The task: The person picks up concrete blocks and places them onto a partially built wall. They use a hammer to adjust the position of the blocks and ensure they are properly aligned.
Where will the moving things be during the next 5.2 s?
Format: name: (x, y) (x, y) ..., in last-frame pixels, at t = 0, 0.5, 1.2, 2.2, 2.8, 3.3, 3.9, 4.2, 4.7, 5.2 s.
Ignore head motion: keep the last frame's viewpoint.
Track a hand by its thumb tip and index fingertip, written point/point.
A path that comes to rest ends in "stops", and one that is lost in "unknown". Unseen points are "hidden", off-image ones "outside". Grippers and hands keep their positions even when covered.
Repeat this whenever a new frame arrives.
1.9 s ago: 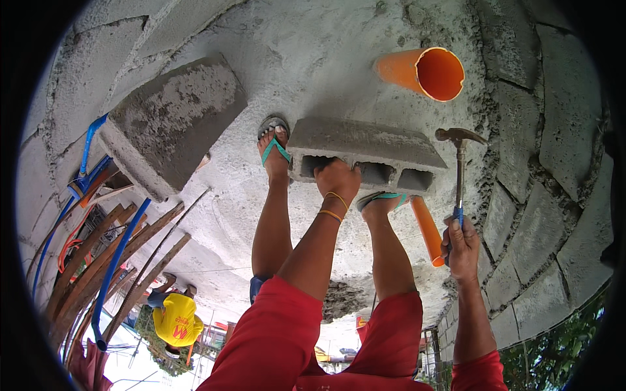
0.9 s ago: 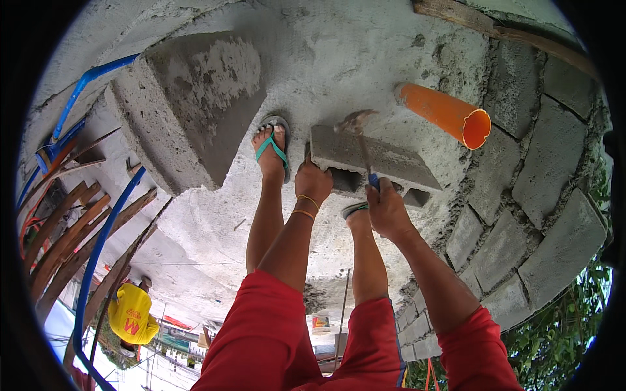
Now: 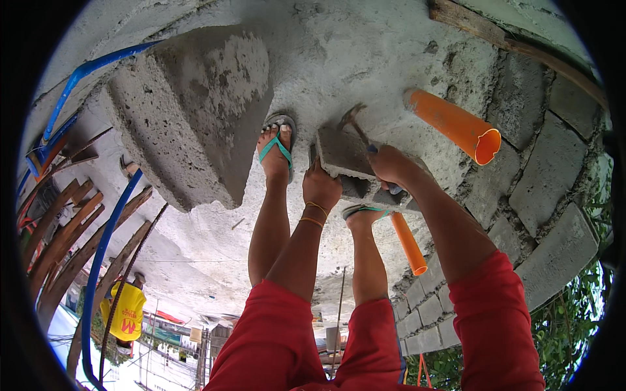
hollow concrete block: (360, 166) (364, 167) (378, 173) (387, 149) (387, 146) (388, 147) (386, 148) (383, 150) (382, 155) (381, 157)
claw hammer with blue handle: (367, 143) (378, 122) (394, 248) (348, 206) (330, 227) (336, 202) (344, 207) (348, 217) (356, 208) (333, 237)
left hand: (336, 177)/(321, 157) (336, 176)/(321, 157) (327, 173)/(318, 170) (323, 134)/(316, 133) (310, 136)/(314, 131) (328, 130)/(318, 129) (321, 132)/(313, 132) (319, 138)/(313, 139) (317, 140)/(312, 143) (319, 143)/(314, 145)
right hand: (364, 165)/(376, 169) (377, 146)/(380, 157) (380, 282)/(386, 280) (364, 219)/(378, 212) (348, 229)/(360, 222) (347, 217)/(356, 213) (354, 228)/(365, 224) (362, 234)/(371, 228) (365, 229)/(376, 225) (349, 254)/(358, 246)

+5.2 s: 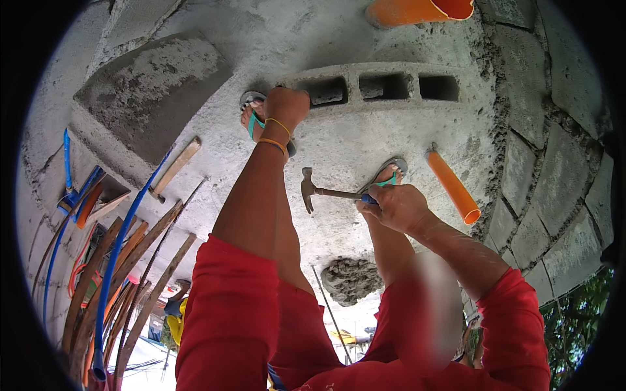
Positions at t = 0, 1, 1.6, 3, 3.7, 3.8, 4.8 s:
hollow concrete block: (372, 88) (373, 84) (373, 90) (358, 97) (345, 102) (345, 102) (384, 95)
claw hammer with blue handle: (344, 195) (346, 151) (353, 170) (344, 21) (333, 76) (332, 75) (382, 119)
left hand: (295, 99)/(293, 103) (293, 94)/(294, 100) (297, 100)/(293, 104) (327, 128)/(312, 120) (329, 133)/(317, 130) (329, 133)/(317, 130) (270, 62)/(262, 63)
right hand: (368, 210)/(379, 199) (366, 172)/(379, 164) (372, 197)/(387, 186) (344, 32)/(364, 44) (337, 65)/(353, 66) (339, 64)/(354, 65) (369, 134)/(375, 146)

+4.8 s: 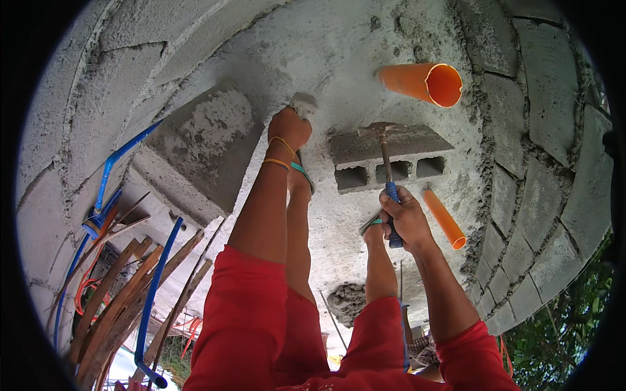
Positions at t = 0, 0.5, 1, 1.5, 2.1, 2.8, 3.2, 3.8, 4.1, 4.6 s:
claw hammer with blue handle: (388, 174) (315, 111) (296, 110) stops
broken concrete block piece: (303, 105) (267, 79) (241, 47) stops
left hand: (301, 123)/(292, 121) (249, 84)/(246, 77) (221, 59)/(211, 46) (315, 213)/(318, 203) (290, 322)/(290, 316) (274, 295)/(274, 288) (236, 220)/(242, 206) (332, 285)/(328, 260) (383, 277)/(369, 245) (383, 333)/(369, 300)
right hand: (381, 192)/(385, 199) (306, 113)/(299, 120) (351, 219)/(353, 213) (401, 167)/(403, 146) (416, 177)/(414, 168) unknown

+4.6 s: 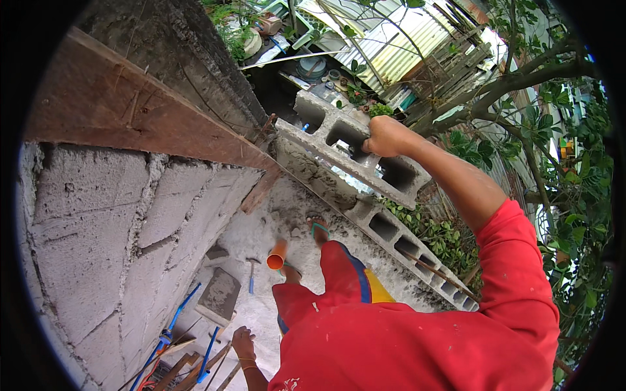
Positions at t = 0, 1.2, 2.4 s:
hollow concrete block: (350, 149) (325, 157) (320, 165)
left hand: (246, 331)/(246, 327) (254, 328)/(253, 324) (276, 275)/(275, 271)
right hand: (369, 146)/(380, 142) (340, 146)/(344, 145) (329, 162)/(340, 157)

